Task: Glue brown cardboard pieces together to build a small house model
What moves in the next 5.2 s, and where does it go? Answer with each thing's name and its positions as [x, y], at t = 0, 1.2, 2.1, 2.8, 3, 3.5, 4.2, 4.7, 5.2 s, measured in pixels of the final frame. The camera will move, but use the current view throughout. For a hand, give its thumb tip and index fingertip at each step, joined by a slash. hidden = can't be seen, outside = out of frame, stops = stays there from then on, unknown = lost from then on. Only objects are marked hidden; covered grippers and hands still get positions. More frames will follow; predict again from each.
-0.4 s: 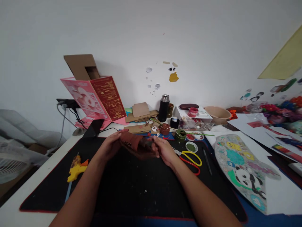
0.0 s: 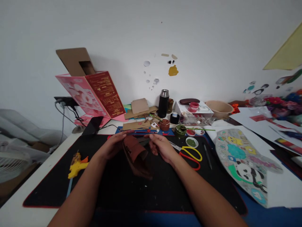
brown cardboard model: [137, 154] [133, 149] [140, 137] stops
left hand: [127, 135]/[133, 131] [137, 135]/[140, 138] [137, 142]/[134, 129] [138, 144]/[140, 133] [138, 144]/[140, 133] [138, 145]/[142, 134] [138, 144]/[140, 131] [135, 141]/[138, 133] [135, 139]/[138, 133]
right hand: [150, 135]/[146, 138] [148, 136]/[150, 143] [152, 133]/[154, 139] [142, 142]/[142, 144] [143, 141]/[145, 145] [145, 140]/[147, 145] stops

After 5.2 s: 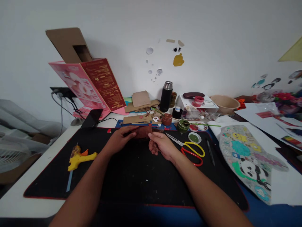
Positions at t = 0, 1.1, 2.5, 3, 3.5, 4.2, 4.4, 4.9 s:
left hand: [136, 133]/[139, 127] [136, 136]/[138, 127] [136, 137]/[135, 123] [136, 138]/[135, 122] [136, 138]/[135, 122] [136, 139]/[136, 124] [133, 141]/[136, 126] [131, 131]/[135, 126]
right hand: [147, 133]/[150, 139] [147, 133]/[148, 138] [152, 130]/[149, 132] [151, 130]/[149, 131] [151, 131]/[149, 132] [150, 132]/[150, 134] stops

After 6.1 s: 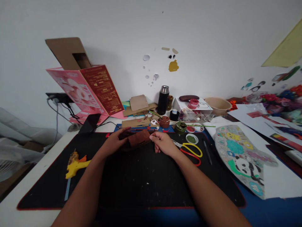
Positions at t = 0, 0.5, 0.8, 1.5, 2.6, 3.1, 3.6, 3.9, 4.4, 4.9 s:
brown cardboard model: [138, 139] [140, 136] [141, 135] [140, 134] [140, 132] [139, 129] stops
left hand: [131, 137]/[132, 128] [134, 138]/[133, 128] [133, 136]/[133, 129] [134, 137]/[132, 127] [131, 141]/[128, 124] [125, 133]/[124, 126] [123, 133]/[124, 126] [123, 134]/[124, 127] [124, 134]/[126, 128] [126, 130]/[126, 126]
right hand: [149, 137]/[149, 139] [150, 134]/[150, 137] [150, 135]/[150, 137] [150, 135]/[148, 136] [155, 131]/[154, 130] [157, 129]/[156, 126] [157, 129]/[155, 127] [156, 130]/[154, 128] [155, 130]/[153, 128] [156, 130]/[154, 134]

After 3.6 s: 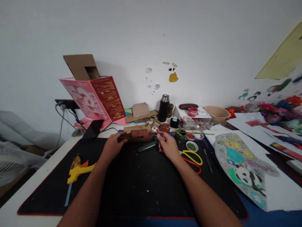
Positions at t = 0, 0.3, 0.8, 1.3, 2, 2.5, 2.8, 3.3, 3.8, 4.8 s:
left hand: [125, 139]/[126, 132] [125, 140]/[126, 133] [126, 140]/[128, 134] [128, 135]/[128, 132] [128, 137]/[129, 135] [128, 138]/[129, 136] [127, 138]/[128, 135] [125, 139]/[126, 135] [133, 147]/[130, 147] [132, 145]/[130, 145]
right hand: [157, 135]/[156, 133] [157, 136]/[155, 134] [156, 136]/[154, 135] [157, 136]/[155, 140] [152, 143]/[153, 142] [163, 130]/[163, 133] [177, 123]/[178, 126] [171, 126]/[172, 135] [162, 131]/[166, 140] [152, 139]/[158, 147]

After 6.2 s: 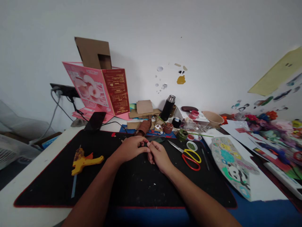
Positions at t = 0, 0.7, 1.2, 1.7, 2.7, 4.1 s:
left hand: [149, 148]/[148, 145] [141, 139]/[144, 140] [131, 127]/[131, 129] [116, 118]/[109, 128] [113, 135]/[113, 134] [113, 132]/[111, 134]
right hand: [147, 142]/[149, 151] [143, 141]/[140, 142] [161, 131]/[157, 134] [158, 136]/[155, 138] [155, 140]/[152, 140] [153, 142]/[151, 143]

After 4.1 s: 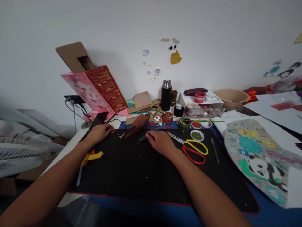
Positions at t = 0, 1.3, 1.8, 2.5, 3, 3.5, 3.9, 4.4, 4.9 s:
yellow hot glue gun: [88, 158] [88, 158] [85, 150] [113, 135] [121, 131] [132, 133] [136, 135] [151, 127] [144, 138]
left hand: [112, 129]/[112, 130] [126, 152]/[127, 152] [98, 157]/[106, 153] [122, 156]/[129, 152] [133, 156]/[137, 150] [138, 160]/[142, 160] [143, 163]/[141, 161] [120, 143]/[123, 140] [131, 130]/[129, 131]
right hand: [147, 135]/[147, 136] [146, 138]/[147, 139] [145, 139]/[145, 141] [135, 146]/[134, 142] [136, 138]/[133, 136] [134, 141]/[133, 136] [134, 147]/[134, 142] [148, 128]/[141, 127] [134, 143]/[131, 141]

